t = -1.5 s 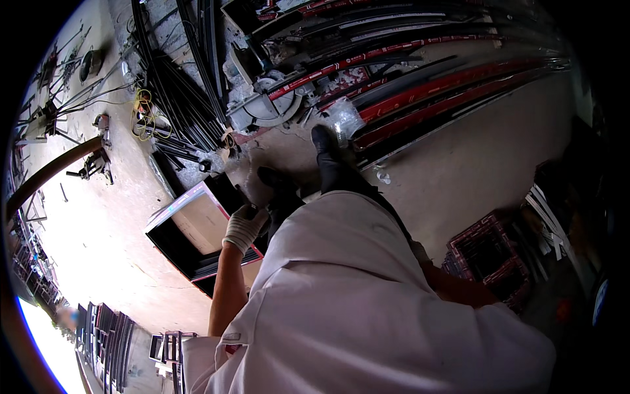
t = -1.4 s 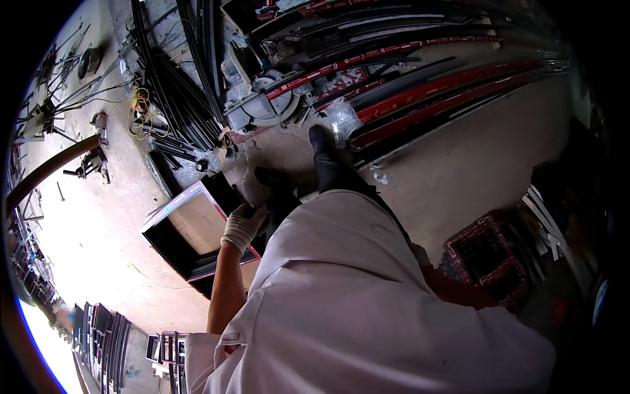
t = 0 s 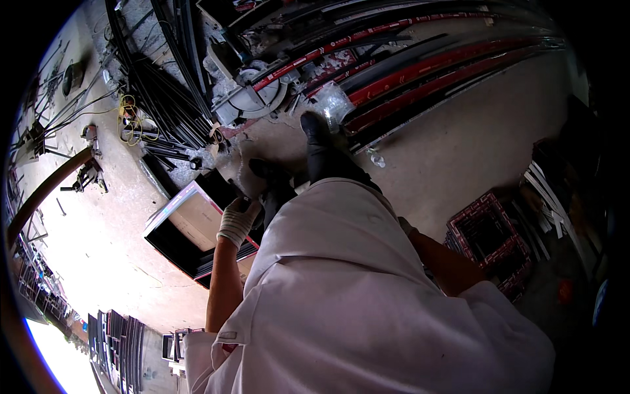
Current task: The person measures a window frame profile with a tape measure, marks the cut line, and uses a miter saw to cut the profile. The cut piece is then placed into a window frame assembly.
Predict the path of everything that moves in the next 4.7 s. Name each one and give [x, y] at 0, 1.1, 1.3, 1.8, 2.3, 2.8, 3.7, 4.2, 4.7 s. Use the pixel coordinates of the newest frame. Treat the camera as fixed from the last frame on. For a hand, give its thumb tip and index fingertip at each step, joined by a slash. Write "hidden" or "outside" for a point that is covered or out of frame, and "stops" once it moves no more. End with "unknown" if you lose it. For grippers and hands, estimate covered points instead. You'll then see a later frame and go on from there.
black tape measure with green blade: [242, 204] [258, 195] [261, 190] [257, 173] [258, 150] [255, 123] [263, 151] [258, 162] [244, 185]
left hand: [259, 202]/[256, 207] [272, 194]/[269, 195] [273, 189]/[270, 190] [264, 172]/[260, 172] [263, 149]/[258, 149] [259, 127]/[253, 125] [250, 153]/[254, 145] [249, 166]/[248, 157] [237, 189]/[234, 187]
right hand: [381, 230]/[384, 229] [401, 224]/[401, 217] [404, 229]/[396, 226] [375, 227]/[379, 223] [383, 143]/[387, 146] [274, 109]/[268, 104] [259, 162]/[250, 148] [259, 167]/[241, 161] [250, 197]/[236, 187]

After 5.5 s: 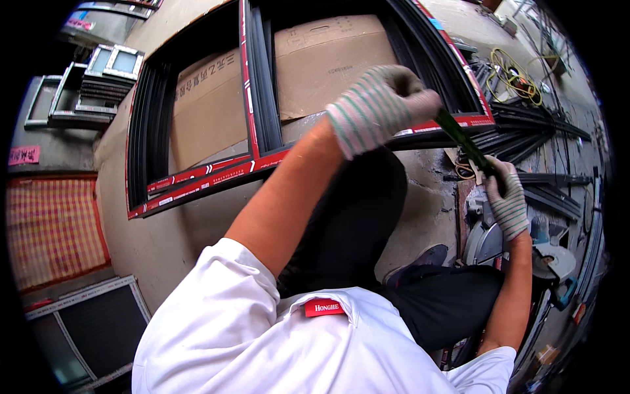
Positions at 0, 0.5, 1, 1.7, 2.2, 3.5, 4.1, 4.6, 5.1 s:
black tape measure with green blade: [495, 175] [492, 142] [486, 146] [469, 137] [441, 132] [488, 136] [499, 139] [496, 137] [493, 137]
black window frame with red film: [247, 79] [250, 89] [242, 73] [279, 63] stops
left hand: [436, 101]/[419, 107] [339, 146]/[323, 131] [318, 166]/[309, 149] [336, 137]/[342, 121] [338, 140]/[338, 138] [311, 140]/[311, 141] [299, 139]/[301, 138] [288, 140]/[291, 138] [287, 139]/[287, 139]
right hand: [493, 178]/[487, 159] [487, 141]/[485, 134] [481, 143]/[481, 135] [469, 136]/[467, 128] [441, 131]/[439, 124] [491, 139]/[488, 131] stops

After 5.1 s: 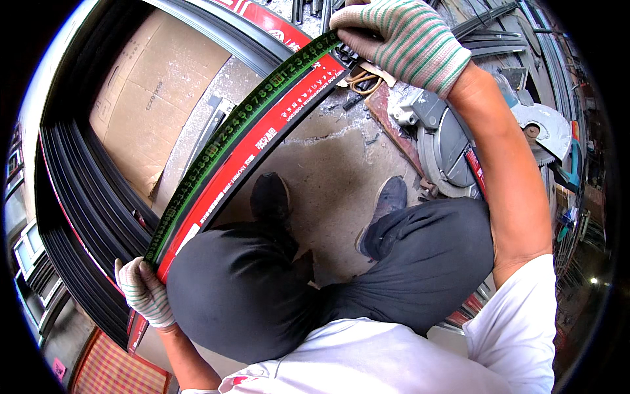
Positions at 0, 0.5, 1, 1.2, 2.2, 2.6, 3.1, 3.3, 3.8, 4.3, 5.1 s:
black tape measure with green blade: [360, 34] [360, 35] [360, 34] [359, 34] [360, 35] [360, 34] [359, 34] [360, 35] [354, 36] [344, 35] [310, 31]
left hand: [143, 262]/[143, 260] [142, 262]/[143, 261] [142, 262]/[142, 261] [142, 261]/[142, 261] [142, 261]/[143, 262] [142, 262]/[142, 262] [142, 261]/[143, 261] [142, 261]/[143, 262] [140, 263]/[141, 264] [136, 263]/[139, 264] [129, 261]/[128, 252]
right hand: [353, 37]/[343, 27] [352, 36]/[344, 26] [351, 36]/[345, 27] [352, 36]/[345, 26] [350, 35]/[347, 26] [352, 36]/[347, 26] [351, 37]/[346, 26] [351, 35]/[346, 25] [350, 36]/[347, 29] [352, 34]/[357, 30] [340, 33]/[338, 31]

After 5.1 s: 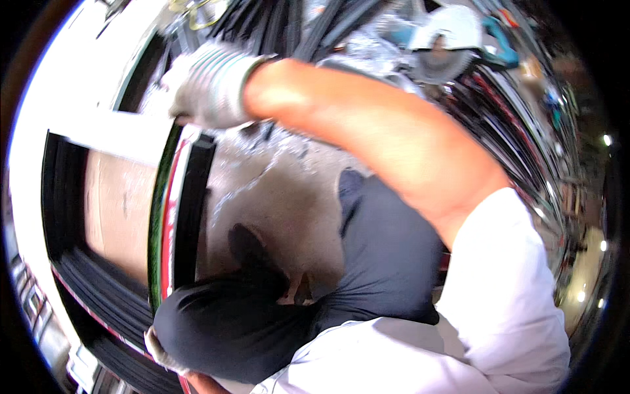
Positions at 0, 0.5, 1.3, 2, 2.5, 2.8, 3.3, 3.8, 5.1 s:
black tape measure with green blade: [185, 110] [224, 42] [412, 70] [501, 189] [499, 183] [498, 184] [500, 191] [499, 191] [496, 214]
left hand: [157, 334]/[153, 328] [122, 293]/[121, 286] [161, 86]/[157, 68] [432, 144]/[418, 126] [438, 145]/[425, 133] [417, 134]/[407, 122] [410, 139]/[400, 123] [399, 141]/[390, 128] [375, 146]/[381, 131]
right hand: [184, 112]/[187, 107] [246, 77]/[227, 76] [419, 94]/[403, 81] [491, 182]/[487, 169] [486, 179]/[483, 171] [484, 179]/[481, 173] [485, 185]/[483, 180] [483, 184]/[479, 180] [481, 209]/[479, 206]

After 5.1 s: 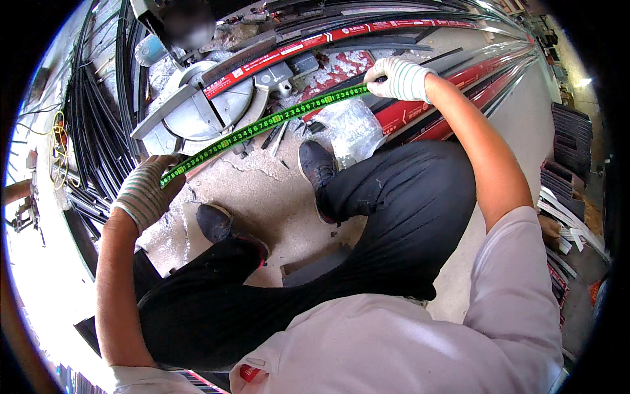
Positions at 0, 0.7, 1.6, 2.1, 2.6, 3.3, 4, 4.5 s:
black tape measure with green blade: [379, 82] [386, 74] [365, 153] [333, 157] [319, 151] [327, 149] [333, 148] [336, 149]
short black profile with red film: [335, 97] [335, 97] [335, 97] [335, 97] [335, 97] [347, 85] [345, 67] [329, 33]
left hand: [177, 180]/[175, 161] [234, 177]/[234, 163] [294, 158]/[288, 158] [295, 162]/[291, 164] [298, 142]/[292, 145] [300, 119]/[292, 120] [297, 89]/[289, 92] [258, 54]/[244, 47]
right hand: [369, 89]/[367, 85] [375, 79]/[373, 74] [364, 131]/[359, 132] [341, 136]/[334, 139] [327, 133]/[320, 134] [335, 133]/[330, 134] [338, 132]/[334, 133] [344, 129]/[339, 131]

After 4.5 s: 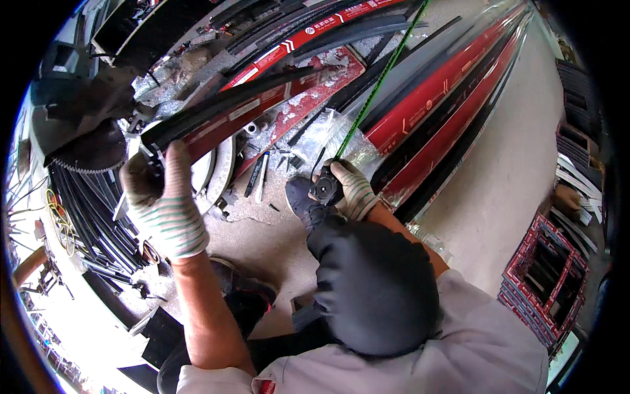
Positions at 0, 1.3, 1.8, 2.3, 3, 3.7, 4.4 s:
black tape measure with green blade: [326, 187] [358, 167] [351, 117] [274, 149] [215, 182] stops
short black profile with red film: [241, 106] [73, 298] [68, 362] [92, 366] [93, 330] [95, 321] [93, 350]
left hand: [177, 147]/[158, 144] [107, 228]/[93, 216] [45, 302]/[44, 294] [62, 339]/[62, 328] [65, 332]/[62, 314] [63, 332]/[58, 314] [65, 333]/[64, 320]
right hand: [332, 162]/[327, 163] [353, 161]/[350, 151] [339, 115]/[338, 102] [254, 160]/[248, 144] [197, 198]/[197, 172] unknown

